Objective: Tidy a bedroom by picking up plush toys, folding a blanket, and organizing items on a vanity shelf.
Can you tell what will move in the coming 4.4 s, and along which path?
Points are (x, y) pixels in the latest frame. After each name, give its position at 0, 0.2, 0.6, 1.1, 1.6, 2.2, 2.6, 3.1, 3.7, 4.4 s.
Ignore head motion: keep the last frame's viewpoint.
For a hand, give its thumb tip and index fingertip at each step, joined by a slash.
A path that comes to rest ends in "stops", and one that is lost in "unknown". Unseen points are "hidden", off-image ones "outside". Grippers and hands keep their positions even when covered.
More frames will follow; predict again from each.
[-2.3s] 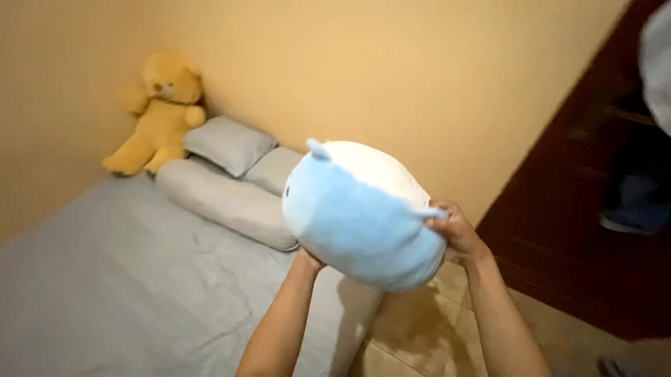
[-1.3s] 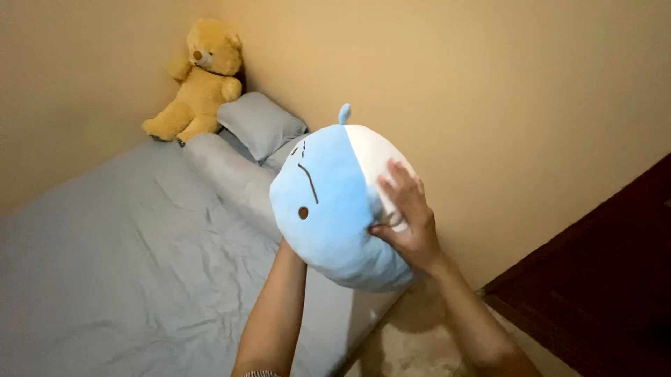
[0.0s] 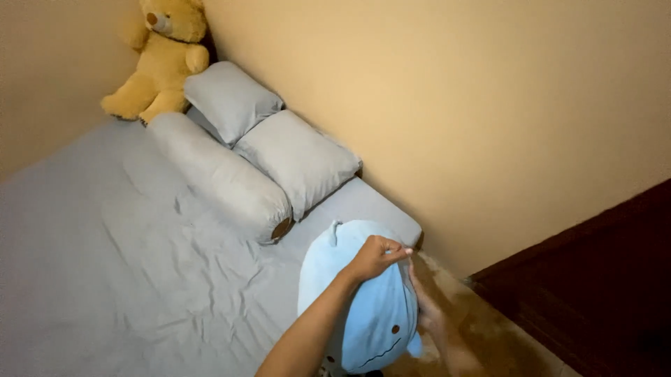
blue and white whale plush: (356, 296) (342, 253) (353, 182) (359, 200) (417, 235) stops
left hand: (410, 252)/(403, 259) (408, 251)/(391, 255) (403, 242)/(395, 241) (368, 255)/(365, 240) (454, 313)/(449, 322) outside outside outside outside outside
right hand: (411, 264)/(388, 273) (399, 266)/(375, 273) (388, 236)/(387, 239) (394, 252)/(394, 254) outside/(509, 373) outside outside outside outside (494, 347)/(452, 302)

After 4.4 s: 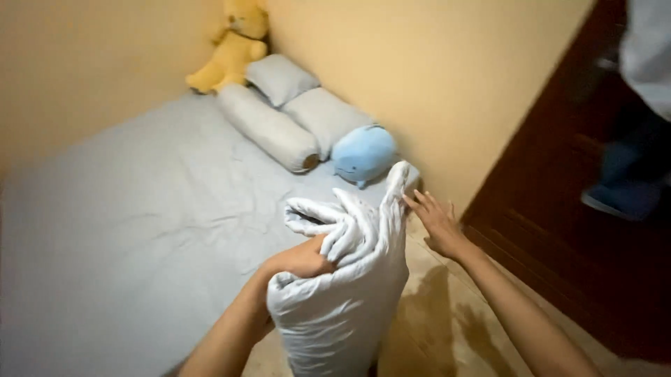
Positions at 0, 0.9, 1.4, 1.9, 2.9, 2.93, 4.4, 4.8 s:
light grey quilted blanket: (344, 283) (358, 305) (342, 284) (335, 221) (348, 205) (350, 204) (246, 242) (222, 232)
left hand: (339, 275)/(364, 236) (311, 314)/(325, 301) (316, 293)/(326, 283) (301, 223)/(299, 220) (342, 232)/(316, 199) (342, 238)/(315, 205) (99, 158)/(99, 141) outside
right hand: (429, 234)/(400, 197) (395, 270)/(381, 250) (387, 264)/(369, 261) (315, 174)/(283, 157) (354, 136)/(353, 126) (356, 136)/(355, 126) (374, 213)/(369, 211) (369, 230)/(363, 222)

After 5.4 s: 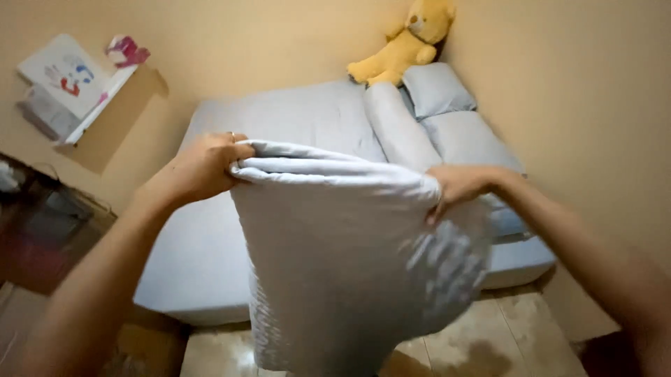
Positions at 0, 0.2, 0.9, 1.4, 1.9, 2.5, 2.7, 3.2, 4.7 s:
light grey quilted blanket: (351, 251) (363, 247) (397, 276) (386, 261) (362, 278) (346, 327) (381, 372) (359, 312) (352, 154)
left hand: (249, 167)/(249, 162) (242, 191)/(236, 173) (267, 261)/(276, 255) (255, 235)/(262, 215) (226, 267)/(236, 251) (228, 323)/(227, 301) outside/(248, 373) (207, 322)/(221, 294) (286, 201)/(289, 200)
right hand: (432, 228)/(411, 206) (424, 183)/(417, 168) (455, 236)/(441, 222) (429, 211)/(431, 199) (402, 217)/(400, 207) (420, 260)/(425, 253) (446, 319)/(432, 307) (433, 266)/(427, 247) (417, 180)/(407, 174)

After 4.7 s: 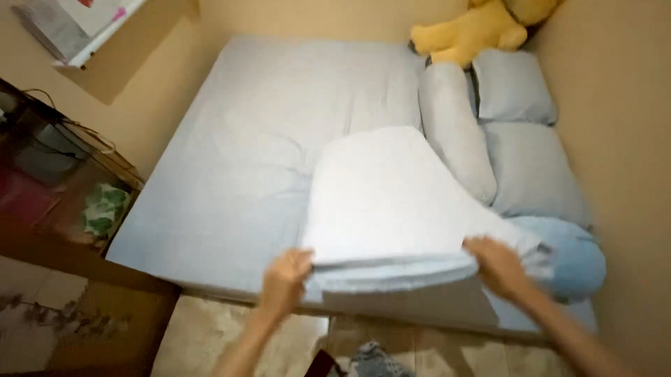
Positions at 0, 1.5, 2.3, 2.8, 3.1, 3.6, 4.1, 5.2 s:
light grey quilted blanket: (398, 209) (380, 202) (400, 167) (452, 157) (505, 177) (554, 118) stops
left hand: (302, 266)/(306, 266) (328, 216)/(315, 230) unknown

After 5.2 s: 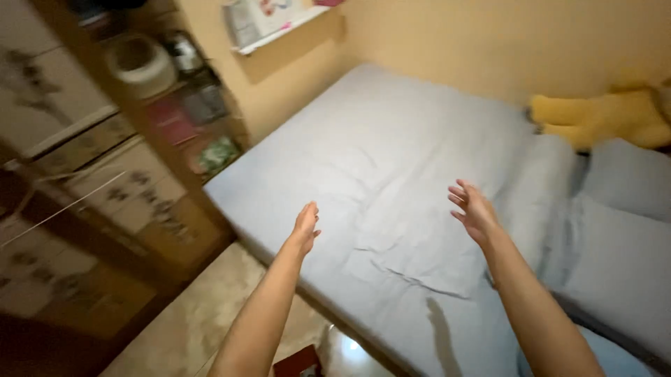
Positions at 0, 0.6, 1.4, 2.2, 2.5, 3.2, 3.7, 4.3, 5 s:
left hand: (315, 203)/(315, 202) (142, 225)/(149, 226) (55, 225)/(63, 230) outside outside outside outside outside outside
right hand: (466, 183)/(458, 181) (264, 147)/(257, 148) (142, 134)/(136, 142) outside (20, 115)/(19, 113) outside outside outside outside

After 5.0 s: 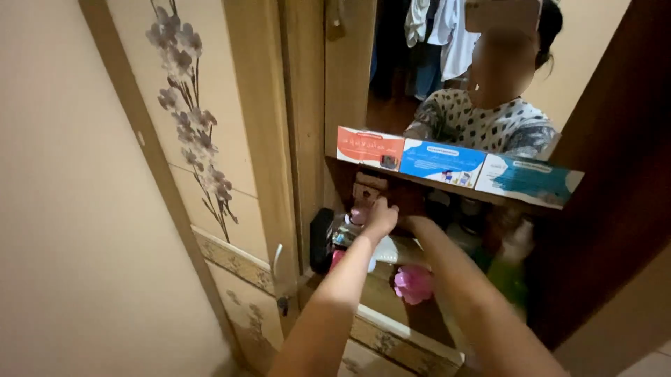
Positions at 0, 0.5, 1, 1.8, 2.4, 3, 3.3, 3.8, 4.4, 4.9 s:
pink plug-in lamp with white bulb: (341, 260) (341, 260) (341, 260) (341, 260) (366, 257) (303, 240) (191, 238) outside hidden hidden
left hand: (394, 207)/(386, 204) (391, 204)/(380, 200) (382, 208)/(377, 206) (350, 210)/(352, 202) (336, 224)/(341, 211) (296, 221)/(316, 214) (199, 250)/(209, 223) outside outside unknown
right hand: (372, 224)/(378, 212) (385, 199)/(387, 187) (380, 199)/(384, 195) (385, 230)/(383, 219) (376, 265)/(376, 242) (322, 232)/(299, 203) (214, 231)/(179, 190) outside outside unknown

